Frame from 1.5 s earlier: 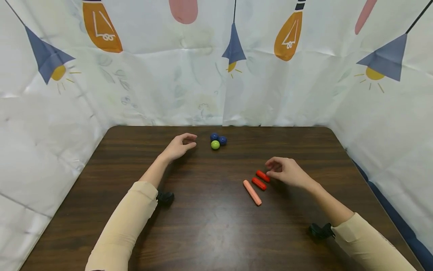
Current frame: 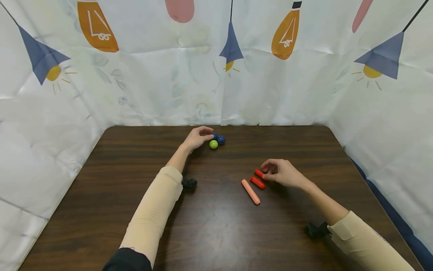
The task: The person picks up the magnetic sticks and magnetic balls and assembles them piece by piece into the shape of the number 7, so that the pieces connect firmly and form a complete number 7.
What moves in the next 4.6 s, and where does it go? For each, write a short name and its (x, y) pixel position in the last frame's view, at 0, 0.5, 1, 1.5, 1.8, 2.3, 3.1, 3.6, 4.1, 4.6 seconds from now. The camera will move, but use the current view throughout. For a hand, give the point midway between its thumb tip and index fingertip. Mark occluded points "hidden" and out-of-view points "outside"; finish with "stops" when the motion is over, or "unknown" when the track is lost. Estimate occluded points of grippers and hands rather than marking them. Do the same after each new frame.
blue magnetic ball: (214, 136) (214, 136) (212, 137) (204, 140) (201, 142) (197, 147) (196, 154) (197, 156) (198, 158) (200, 159)
short red magnetic stick: (261, 175) (261, 175) (261, 175) (262, 175) (262, 174) (261, 174) (259, 171) (254, 169) (248, 166) (241, 164)
left hand: (206, 133) (207, 134) (204, 134) (198, 137) (195, 140) (191, 145) (191, 153) (191, 156) (193, 157) (195, 160)
right hand: (257, 175) (257, 176) (256, 177) (258, 177) (258, 177) (256, 177) (252, 174) (247, 172) (241, 169) (235, 166)

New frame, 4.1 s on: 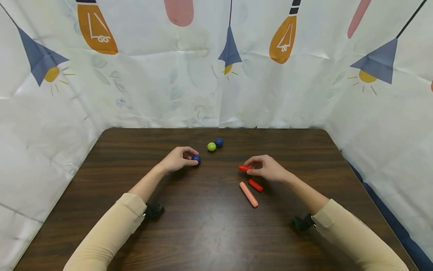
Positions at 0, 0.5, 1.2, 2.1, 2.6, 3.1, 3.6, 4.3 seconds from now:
blue magnetic ball: (196, 160) (198, 161) (201, 163) (203, 163) (205, 163) stops
short red magnetic stick: (246, 169) (239, 166) (230, 165) (220, 163) stops
left hand: (191, 159) (193, 162) (196, 164) (198, 164) (200, 164) stops
right hand: (239, 171) (233, 169) (223, 166) (213, 164) (212, 164) (211, 165) (211, 164) (214, 163)

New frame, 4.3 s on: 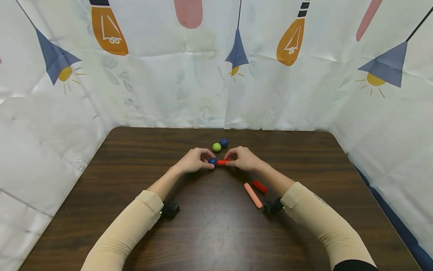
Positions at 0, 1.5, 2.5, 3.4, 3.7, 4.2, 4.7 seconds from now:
blue magnetic ball: (224, 143) (224, 143) (224, 143) (226, 143) (227, 143) (230, 145) (233, 148)
right hand: (219, 163) (224, 142) (217, 142) (218, 143) (220, 143) (223, 145) (226, 148)

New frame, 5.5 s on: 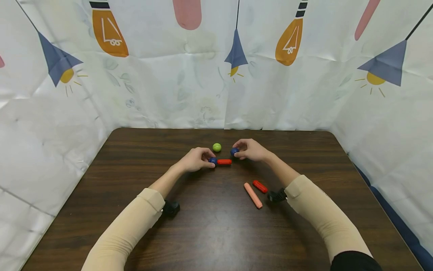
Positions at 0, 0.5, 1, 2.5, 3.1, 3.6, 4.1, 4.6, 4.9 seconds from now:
right hand: (227, 152) (229, 154) (230, 157) (231, 158) (237, 161) (244, 168) (252, 177) (254, 181) (254, 183)

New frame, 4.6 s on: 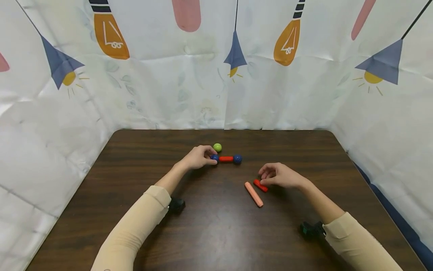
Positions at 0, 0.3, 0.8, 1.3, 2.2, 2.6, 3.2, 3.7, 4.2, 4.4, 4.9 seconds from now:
short red magnetic stick: (260, 185) (260, 185) (260, 185) (260, 185) (259, 183) (260, 183) (259, 179) (254, 177) (248, 178) (245, 179) (239, 183)
right hand: (255, 180) (255, 182) (255, 184) (255, 185) (255, 186) (255, 186) (253, 180) (247, 180) (242, 180) (239, 181) (233, 185)

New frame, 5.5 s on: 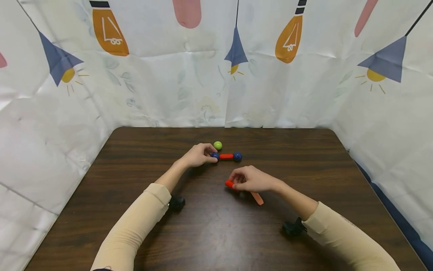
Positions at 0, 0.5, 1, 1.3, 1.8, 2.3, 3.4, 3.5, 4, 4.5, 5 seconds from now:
right hand: (225, 187) (222, 191) (220, 191) (219, 192) (220, 190) (223, 186) (233, 183) (234, 184) (238, 183) stops

